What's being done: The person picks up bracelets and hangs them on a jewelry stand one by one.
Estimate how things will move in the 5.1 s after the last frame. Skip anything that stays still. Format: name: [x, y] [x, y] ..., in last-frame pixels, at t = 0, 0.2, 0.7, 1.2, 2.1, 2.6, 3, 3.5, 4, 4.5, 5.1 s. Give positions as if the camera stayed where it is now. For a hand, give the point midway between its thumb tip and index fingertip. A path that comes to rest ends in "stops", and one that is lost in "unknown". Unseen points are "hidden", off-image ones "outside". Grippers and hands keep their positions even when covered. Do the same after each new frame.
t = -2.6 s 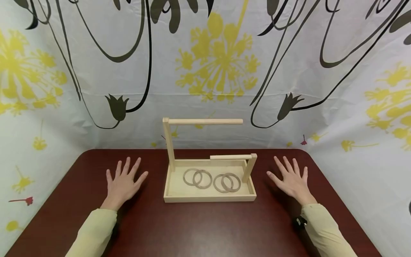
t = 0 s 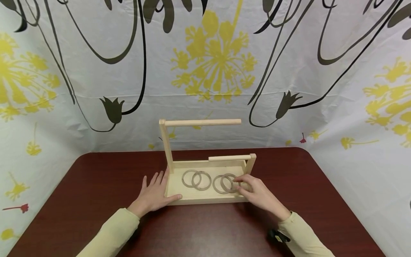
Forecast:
translucent pinkish bangle bracelet: [231, 183] [231, 183] [230, 183] [230, 184] [226, 184] [220, 185] [210, 186] [201, 184] [198, 183] [200, 181] [215, 177]
right hand: [239, 184] [235, 185] [228, 185] [228, 183] [224, 184] [217, 185] [209, 186] [199, 187] [195, 186] [197, 182] [212, 178]

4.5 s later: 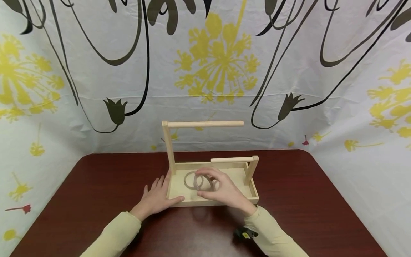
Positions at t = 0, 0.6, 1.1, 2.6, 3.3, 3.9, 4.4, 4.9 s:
translucent pinkish bangle bracelet: [202, 182] [217, 179] [232, 169] [247, 132] [240, 127] [234, 128] [229, 129] [223, 130]
right hand: [200, 184] [214, 180] [231, 168] [249, 132] [242, 122] [235, 122] [231, 122] [224, 123]

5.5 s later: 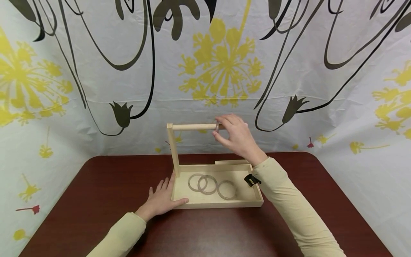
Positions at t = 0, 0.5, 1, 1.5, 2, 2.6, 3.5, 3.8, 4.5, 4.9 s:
translucent pinkish bangle bracelet: [218, 131] [209, 131] [198, 131] [187, 132] stops
right hand: [217, 125] [208, 126] [198, 127] [186, 130] [184, 131] [192, 140] [192, 170] [193, 176] [198, 181] [201, 183]

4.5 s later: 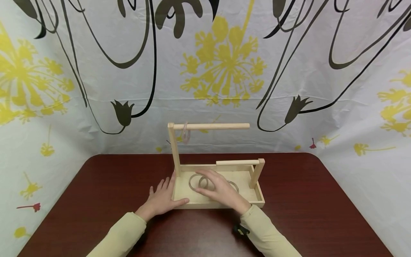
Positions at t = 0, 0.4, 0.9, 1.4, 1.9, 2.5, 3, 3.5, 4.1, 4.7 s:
translucent pinkish bangle bracelet: [208, 185] [208, 185] [208, 185] [208, 184] [207, 184] [203, 183] [200, 183] [198, 185] [199, 182] [199, 179]

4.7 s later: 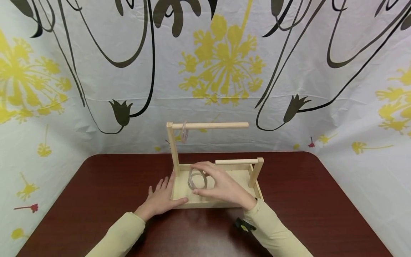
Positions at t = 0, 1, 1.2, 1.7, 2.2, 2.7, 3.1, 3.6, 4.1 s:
translucent pinkish bangle bracelet: [198, 178] [212, 163] [215, 161] [222, 156] [229, 146] [241, 136] [248, 131] [245, 128] [237, 130]
right hand: [195, 179] [210, 163] [212, 161] [220, 156] [228, 146] [241, 135] [248, 130] [245, 127] [237, 128]

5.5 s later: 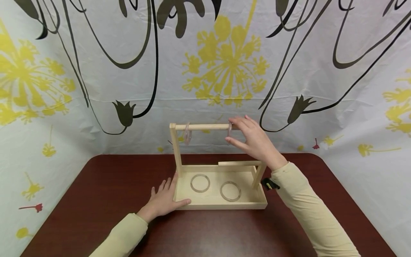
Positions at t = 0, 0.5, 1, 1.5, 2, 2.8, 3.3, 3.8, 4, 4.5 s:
translucent pinkish bangle bracelet: [230, 132] [226, 132] [221, 132] [213, 132] [210, 133] stops
right hand: [231, 130] [227, 131] [221, 131] [214, 130] [210, 129] [217, 130] [240, 130] [258, 139] [262, 146] [266, 161]

